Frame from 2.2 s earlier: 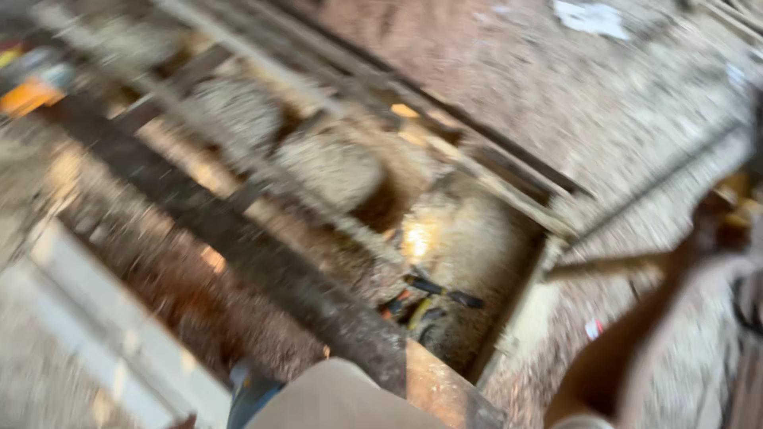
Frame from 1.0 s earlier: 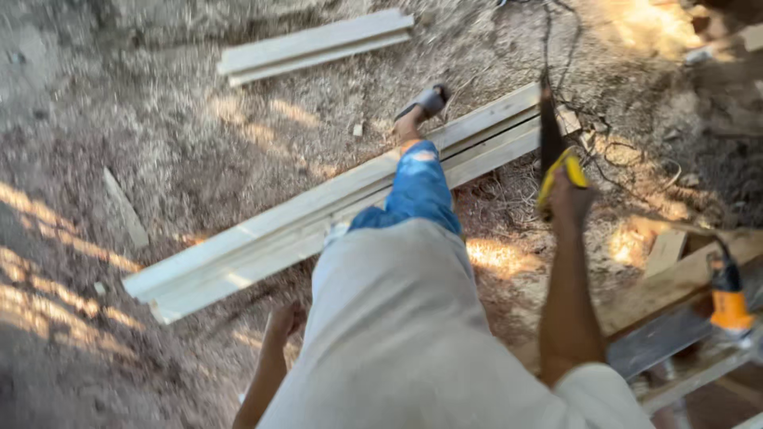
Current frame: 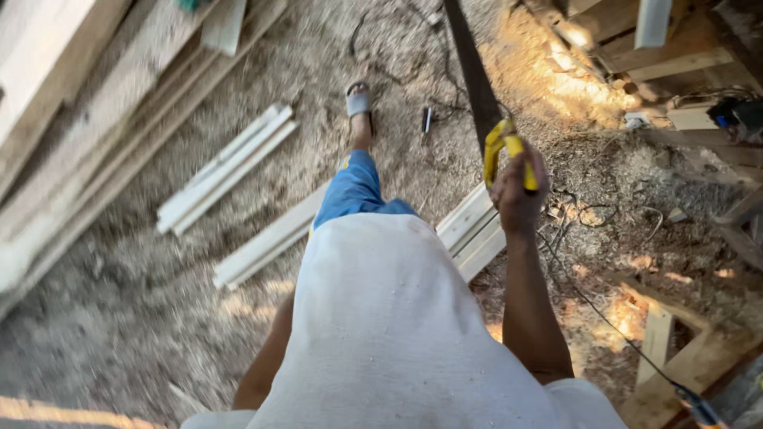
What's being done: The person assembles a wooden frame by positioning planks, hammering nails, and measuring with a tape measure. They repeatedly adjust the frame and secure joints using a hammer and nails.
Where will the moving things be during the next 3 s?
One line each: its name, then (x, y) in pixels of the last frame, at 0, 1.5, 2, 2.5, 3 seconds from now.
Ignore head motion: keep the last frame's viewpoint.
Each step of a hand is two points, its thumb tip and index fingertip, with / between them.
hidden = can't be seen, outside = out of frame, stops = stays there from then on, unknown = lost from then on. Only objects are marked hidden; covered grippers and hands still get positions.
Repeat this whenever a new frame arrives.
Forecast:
hand saw with yellow handle: (483, 95) hidden outside outside outside
left hand: (312, 257)/(316, 264) outside outside outside outside

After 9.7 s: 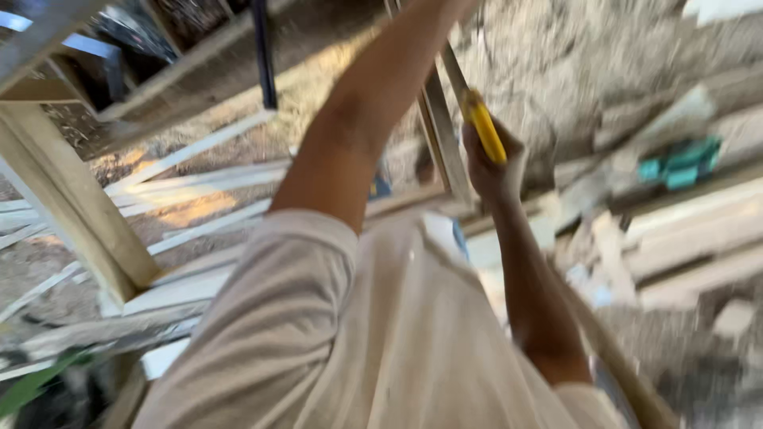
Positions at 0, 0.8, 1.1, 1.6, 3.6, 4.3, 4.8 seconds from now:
hand saw with yellow handle: (461, 86) outside (241, 107) (95, 184) hidden hidden (98, 138)
short narrow wooden strip: hidden (190, 336) (202, 378) (148, 378) (101, 252) (102, 259) (93, 255)
left hand: outside (233, 333)/(242, 336) (236, 370)/(246, 367) (182, 379)/(183, 378) (20, 185)/(24, 189) (35, 185)/(32, 195) (27, 181)/(36, 186)
right hand: (469, 131)/(470, 128) (467, 89)/(471, 48) (275, 210)/(279, 211) (46, 254)/(65, 257) (208, 287)/(215, 280) (220, 281)/(229, 279) (218, 276)/(217, 269)

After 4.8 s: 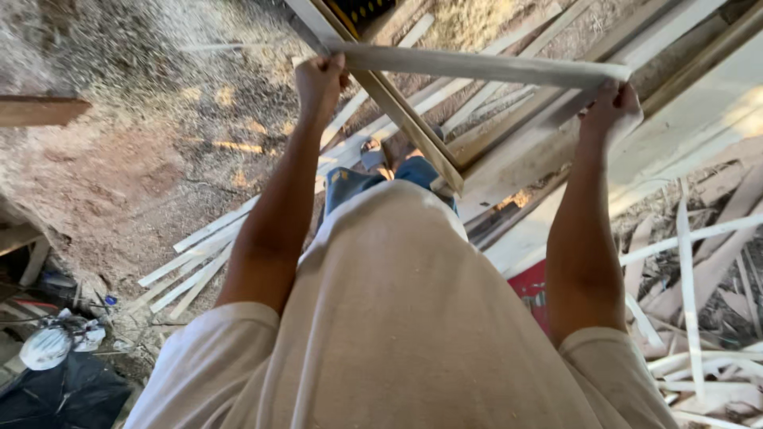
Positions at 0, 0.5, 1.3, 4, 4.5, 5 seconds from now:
short narrow wooden strip: (477, 67) (483, 62) (486, 75) (499, 66) stops
left hand: (350, 35)/(351, 50) (344, 40)/(345, 58) (345, 76)/(340, 91) unknown
right hand: (628, 47)/(614, 45) (624, 56)/(625, 44) (624, 86)/(628, 81) outside outside outside/(638, 4)

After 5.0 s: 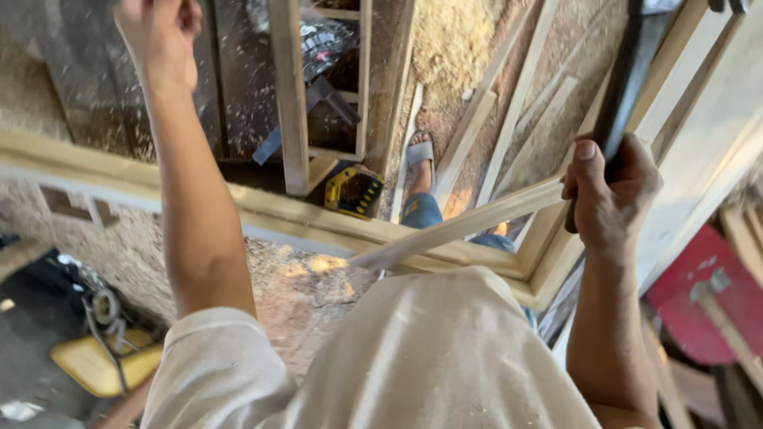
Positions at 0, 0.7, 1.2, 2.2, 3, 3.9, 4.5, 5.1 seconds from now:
short narrow wooden strip: (489, 214) (489, 214) (461, 218) (466, 219) (450, 216) (460, 214) (477, 203) (482, 201)
black claw hammer: (622, 89) (640, 315) (459, 346) (400, 295) (429, 314) (430, 315) (426, 319) (493, 304)
right hand: (585, 140)/(582, 150) (598, 359)/(592, 331) (455, 371)/(457, 355) (404, 318)/(417, 313) (425, 339)/(436, 332) (426, 339)/(438, 336) (424, 344)/(433, 338) (474, 313)/(479, 313)

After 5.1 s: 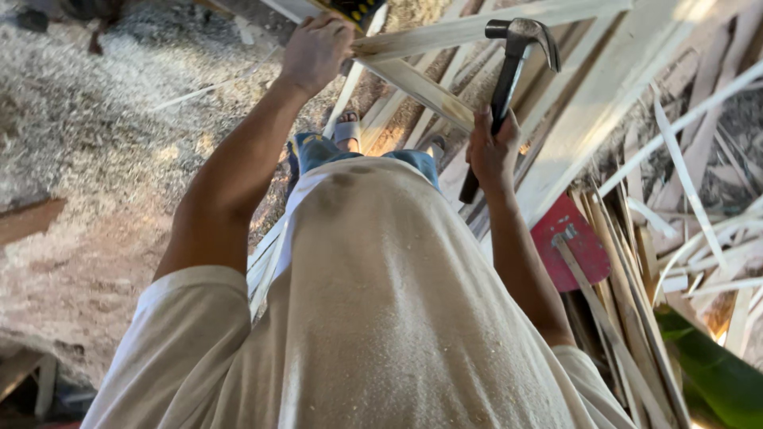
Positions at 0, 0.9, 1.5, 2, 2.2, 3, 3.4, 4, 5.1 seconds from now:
short narrow wooden strip: (489, 26) (489, 26) (493, 24) (488, 26) (487, 26) (488, 25) (485, 28) (455, 33) (480, 23)
black claw hammer: (502, 95) (405, 93) (404, 78) (429, 98) (397, 90) (441, 83) (433, 62) (401, 81) (376, 74)
left hand: (362, 49)/(356, 26) (357, 48)/(352, 43) (350, 46)/(346, 45) (349, 41)/(346, 28) (351, 45)/(358, 37) (347, 41)/(347, 36) (344, 43)/(351, 34) (326, 44)/(333, 34) (336, 43)/(339, 35)
right hand: (480, 105)/(478, 118) (404, 117)/(414, 114) (404, 120)/(410, 118) (411, 117)/(422, 100) (395, 114)/(409, 115) (415, 125)/(413, 122) (430, 62)/(424, 91) (389, 93)/(405, 105) (376, 107)/(388, 112)

